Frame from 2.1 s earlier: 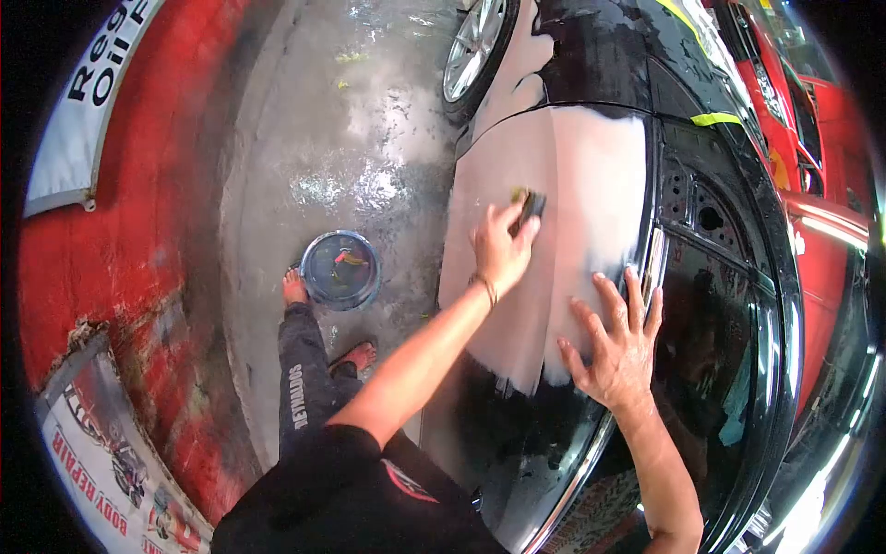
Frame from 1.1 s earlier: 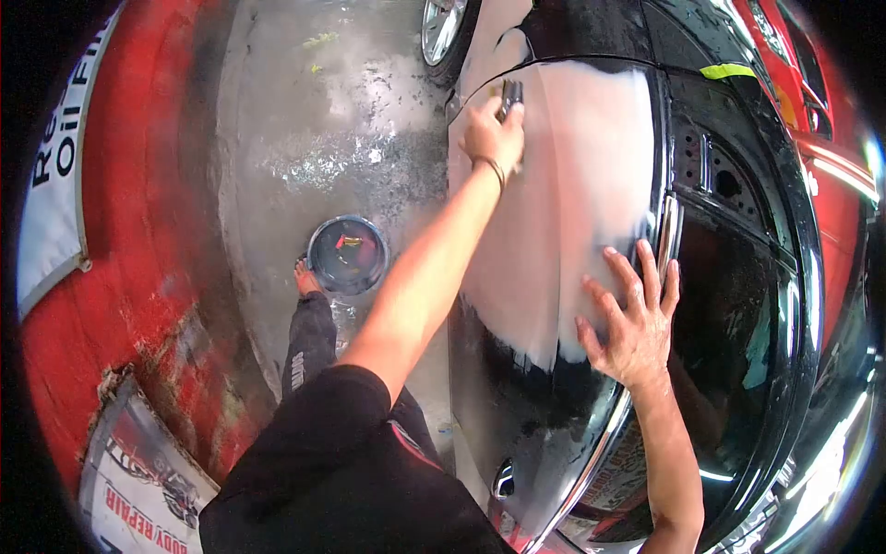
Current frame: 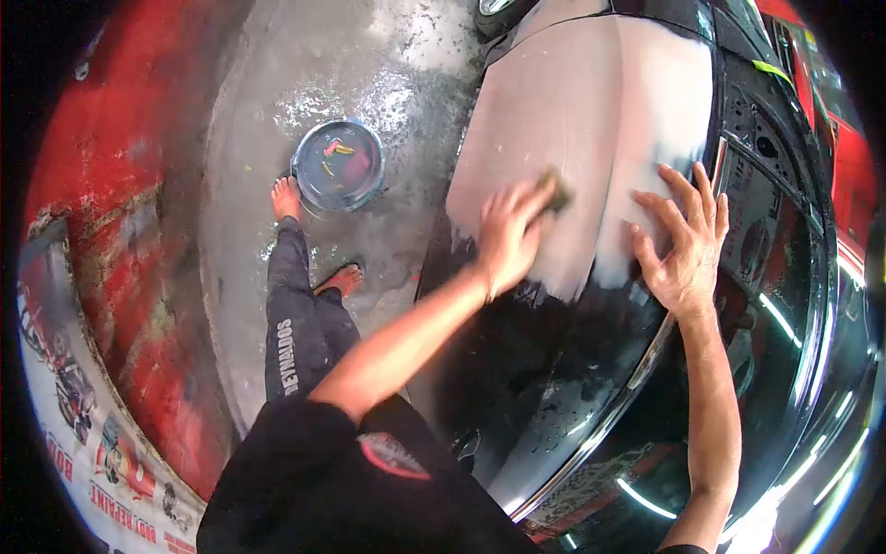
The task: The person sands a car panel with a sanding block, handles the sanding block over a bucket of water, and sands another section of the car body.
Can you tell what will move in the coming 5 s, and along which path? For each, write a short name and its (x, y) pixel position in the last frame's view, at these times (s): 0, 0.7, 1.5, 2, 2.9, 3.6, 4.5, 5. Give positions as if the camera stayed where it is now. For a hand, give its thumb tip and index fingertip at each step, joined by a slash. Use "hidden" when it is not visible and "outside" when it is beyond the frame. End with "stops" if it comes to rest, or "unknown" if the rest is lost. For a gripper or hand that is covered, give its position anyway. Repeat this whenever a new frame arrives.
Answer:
sanding block wrapped in sandpaper: (551, 195) (537, 224) (573, 43) (571, 57) (556, 178) (529, 133) (519, 247) (525, 179)
left hand: (545, 225)/(551, 184) (527, 250)/(536, 212) (580, 53)/(565, 39) (572, 70)/(565, 48) (549, 207)/(557, 163) (527, 154)/(524, 125) (514, 276)/(515, 238) (525, 203)/(522, 166)

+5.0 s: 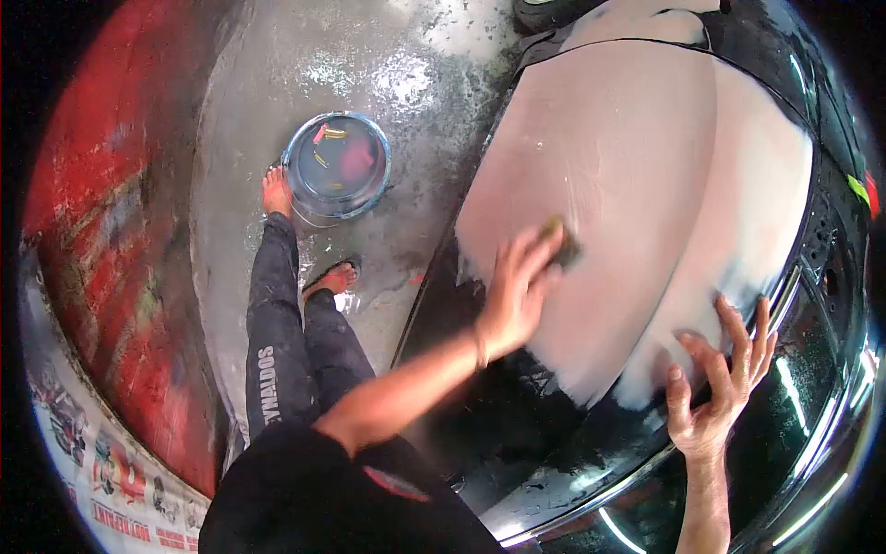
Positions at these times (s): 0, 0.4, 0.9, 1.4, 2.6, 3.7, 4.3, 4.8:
sanding block wrapped in sandpaper: (559, 247) (593, 78) (578, 86) (627, 108) (668, 99) (517, 186) (559, 104) (594, 63)
left hand: (553, 275)/(559, 231) (595, 98)/(589, 72) (579, 101)/(574, 73) (618, 132)/(630, 98) (673, 114)/(659, 82) (518, 201)/(512, 173) (562, 127)/(555, 107) (596, 77)/(586, 51)

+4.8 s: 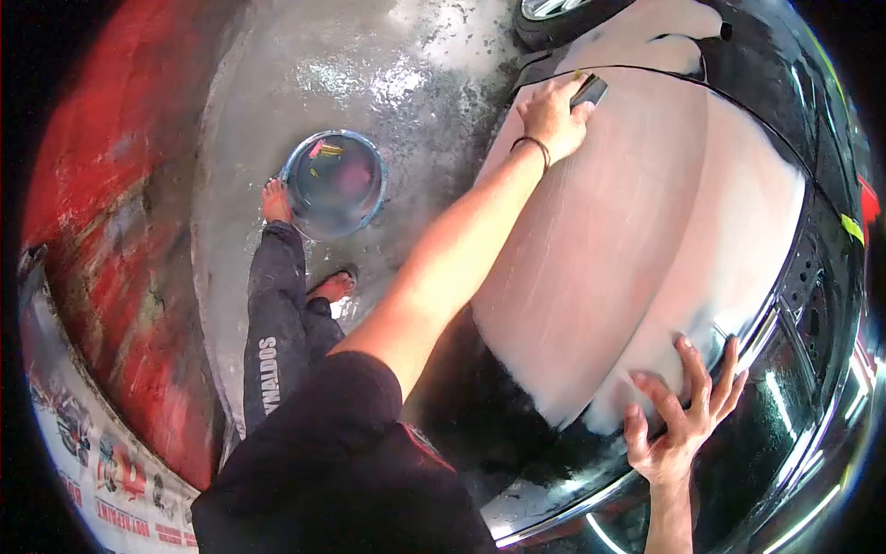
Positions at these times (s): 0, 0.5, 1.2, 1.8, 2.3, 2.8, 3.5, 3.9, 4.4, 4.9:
sanding block wrapped in sandpaper: (586, 93) (573, 131) (642, 119) (639, 203) (616, 279) (546, 293) (540, 374) (537, 396) (545, 392) (561, 385)
left hand: (587, 107)/(578, 79) (573, 148)/(572, 116) (633, 140)/(644, 105) (644, 220)/(631, 182) (613, 294)/(614, 252) (542, 316)/(546, 281) (534, 393)/(543, 363) (536, 416)/(541, 387) (541, 410)/(549, 382) (561, 404)/(566, 372)

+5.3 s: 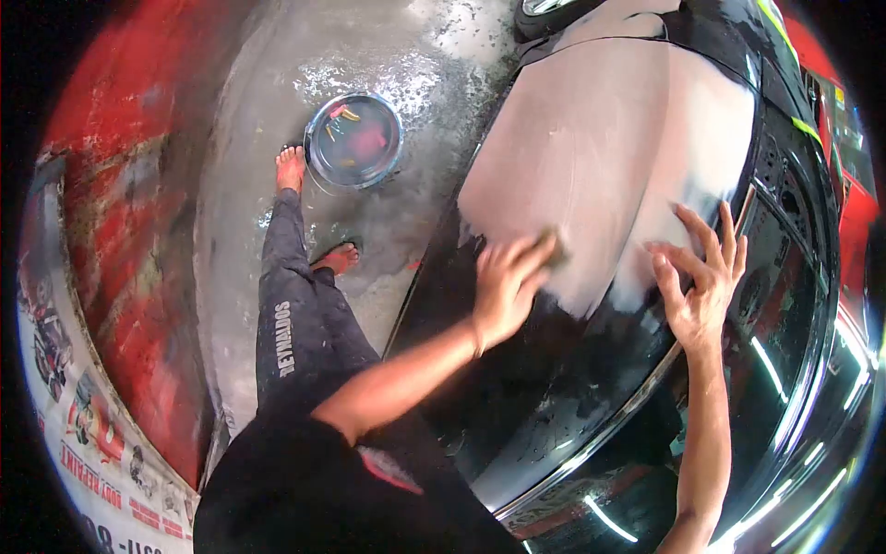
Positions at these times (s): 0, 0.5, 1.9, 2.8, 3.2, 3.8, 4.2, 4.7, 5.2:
sanding block wrapped in sandpaper: (551, 251) (538, 152) (613, 48) (554, 187) (575, 130) (591, 207) (575, 91) (547, 109) (534, 106)
left hand: (537, 275)/(552, 241) (536, 166)/(535, 141) (604, 64)/(617, 42) (538, 205)/(555, 170) (565, 154)/(575, 119) (568, 221)/(598, 193) (569, 109)/(575, 87) (548, 114)/(547, 102) (546, 110)/(525, 109)

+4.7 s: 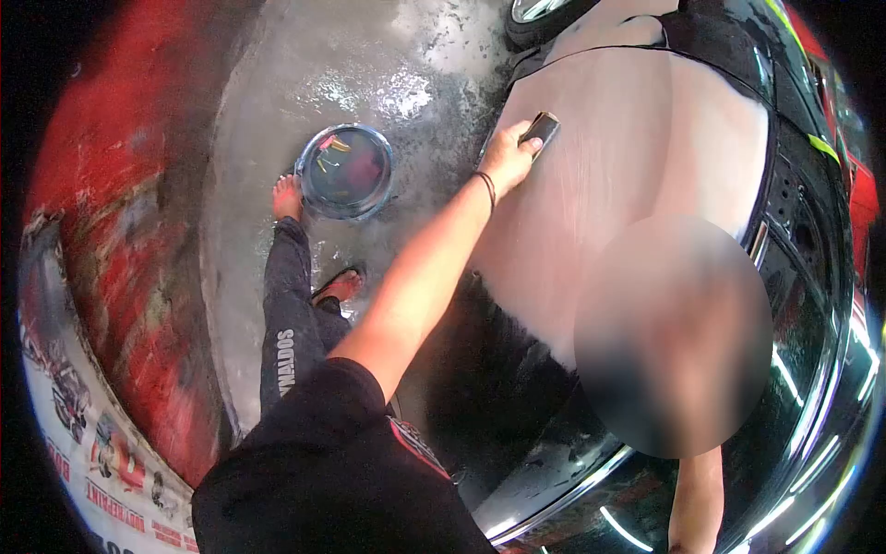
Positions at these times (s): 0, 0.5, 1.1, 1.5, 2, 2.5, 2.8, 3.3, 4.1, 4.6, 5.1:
sanding block wrapped in sandpaper: (539, 134) (526, 130) (556, 165) (564, 237) (569, 144) (538, 170) (533, 188) (529, 324) (591, 146) (583, 117) (589, 99)
left hand: (540, 141)/(538, 126) (538, 134)/(517, 133) (560, 180)/(545, 165) (566, 253)/(548, 225) (572, 159)/(558, 141) (540, 183)/(533, 170) (539, 204)/(525, 188) (526, 336)/(523, 297) (592, 174)/(574, 163) (596, 128)/(574, 120) (603, 110)/(581, 103)
right hand: (653, 319)/(660, 313) (657, 316)/(661, 307) (658, 318)/(661, 303) (662, 318)/(661, 299) (664, 316)/(663, 302) (663, 314)/(661, 295) (658, 312)/(660, 299) (666, 328)/(663, 303) (664, 330)/(663, 307) (671, 326)/(668, 305) (674, 331)/(674, 305)

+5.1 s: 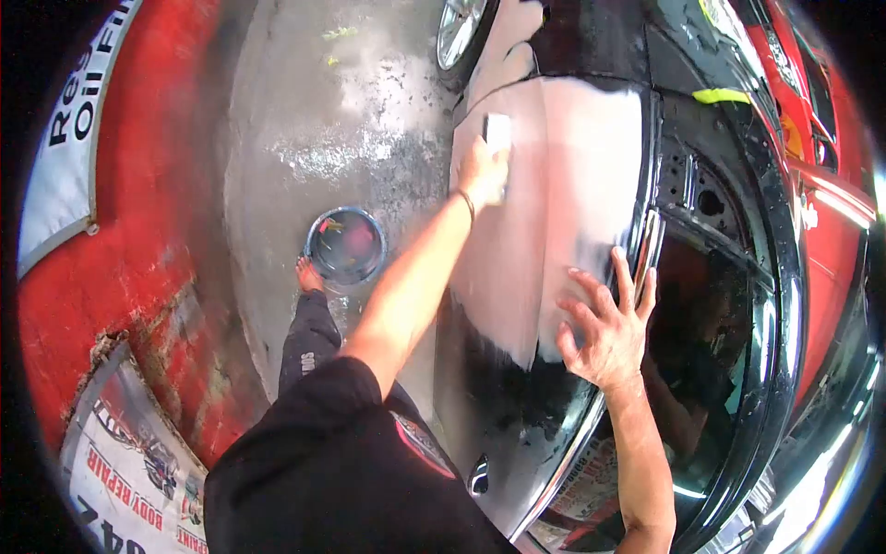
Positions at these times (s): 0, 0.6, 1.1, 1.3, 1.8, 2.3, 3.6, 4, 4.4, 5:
sanding block wrapped in sandpaper: (496, 145) (457, 146) (344, 153) (297, 160) (192, 189) outside hidden (341, 139) (284, 199) (305, 239)
left hand: (508, 152)/(492, 149) (461, 133)/(462, 132) (191, 299)/(189, 295) (181, 305)/(182, 302) (195, 191)/(185, 192) outside outside (357, 146)/(350, 172) (289, 223)/(293, 210) (345, 198)/(348, 211)
right hand: (571, 329)/(568, 309) (574, 327)/(570, 311) (565, 333)/(567, 315) (566, 331)/(566, 312) (581, 337)/(582, 311) (453, 141)/(462, 129) (177, 125)/(172, 132) (323, 183)/(346, 186) (280, 227)/(299, 208) (297, 254)/(315, 251)

